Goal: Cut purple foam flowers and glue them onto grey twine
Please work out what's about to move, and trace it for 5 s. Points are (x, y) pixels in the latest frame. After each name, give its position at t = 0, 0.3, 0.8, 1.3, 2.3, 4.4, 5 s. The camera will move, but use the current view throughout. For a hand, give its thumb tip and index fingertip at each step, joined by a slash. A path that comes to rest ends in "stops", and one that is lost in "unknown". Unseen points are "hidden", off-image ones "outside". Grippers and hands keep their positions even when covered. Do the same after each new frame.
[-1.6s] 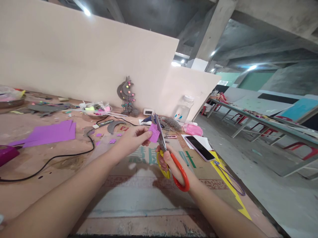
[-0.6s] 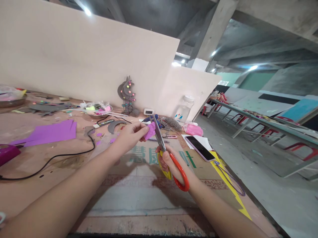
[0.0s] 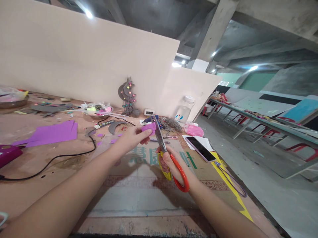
left hand: (153, 130)/(150, 137) (152, 126)/(151, 129) (155, 131)/(154, 132) (155, 130)/(154, 131) (151, 126)/(149, 131) stops

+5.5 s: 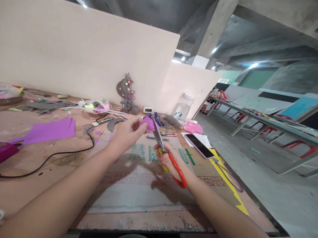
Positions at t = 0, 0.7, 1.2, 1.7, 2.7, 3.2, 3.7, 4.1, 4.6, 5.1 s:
small purple foam piece: (148, 124) (146, 125) (146, 125) (150, 126) (153, 131) (152, 131) (151, 130) (149, 130) (146, 126) (147, 123)
left hand: (148, 125)/(148, 129) (148, 124)/(147, 131) (147, 123)/(145, 131) (154, 131)/(153, 131) (153, 131)/(149, 140) (153, 131)/(151, 138) (152, 129)/(148, 138) (151, 128)/(148, 135) (149, 123)/(146, 129) (152, 126)/(151, 129)

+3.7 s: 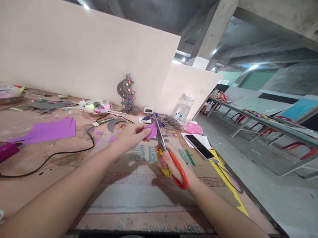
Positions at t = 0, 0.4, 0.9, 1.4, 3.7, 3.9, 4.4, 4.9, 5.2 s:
small purple foam piece: (151, 131) (150, 130) (147, 126) (148, 123) (148, 123) (148, 122) (151, 121) (154, 124) (153, 124)
left hand: (152, 129)/(148, 138) (152, 129)/(149, 136) (149, 124)/(146, 129) (153, 127)/(152, 130) (150, 123)/(146, 128) (150, 122)/(148, 127) (148, 121)/(148, 129) (152, 126)/(150, 131) (152, 127)/(150, 132)

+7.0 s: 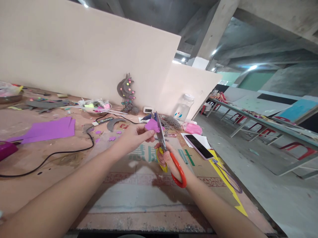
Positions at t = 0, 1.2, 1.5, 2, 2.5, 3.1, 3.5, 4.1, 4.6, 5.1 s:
left hand: (156, 132)/(153, 137) (154, 129)/(152, 134) (153, 127)/(151, 133) (151, 125)/(147, 133) (154, 130)/(151, 134) (151, 126)/(148, 130) (149, 124)/(147, 127) (151, 123)/(149, 130) (152, 128)/(149, 133) (153, 127)/(151, 133)

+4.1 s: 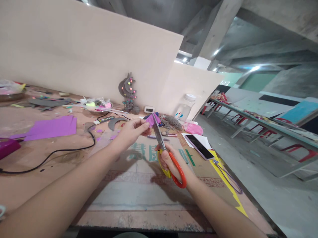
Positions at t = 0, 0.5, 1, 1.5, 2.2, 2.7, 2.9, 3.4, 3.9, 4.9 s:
small purple foam piece: (153, 120) (156, 124) (158, 124) (157, 124) (154, 124) (154, 124) (153, 125) (156, 127) stops

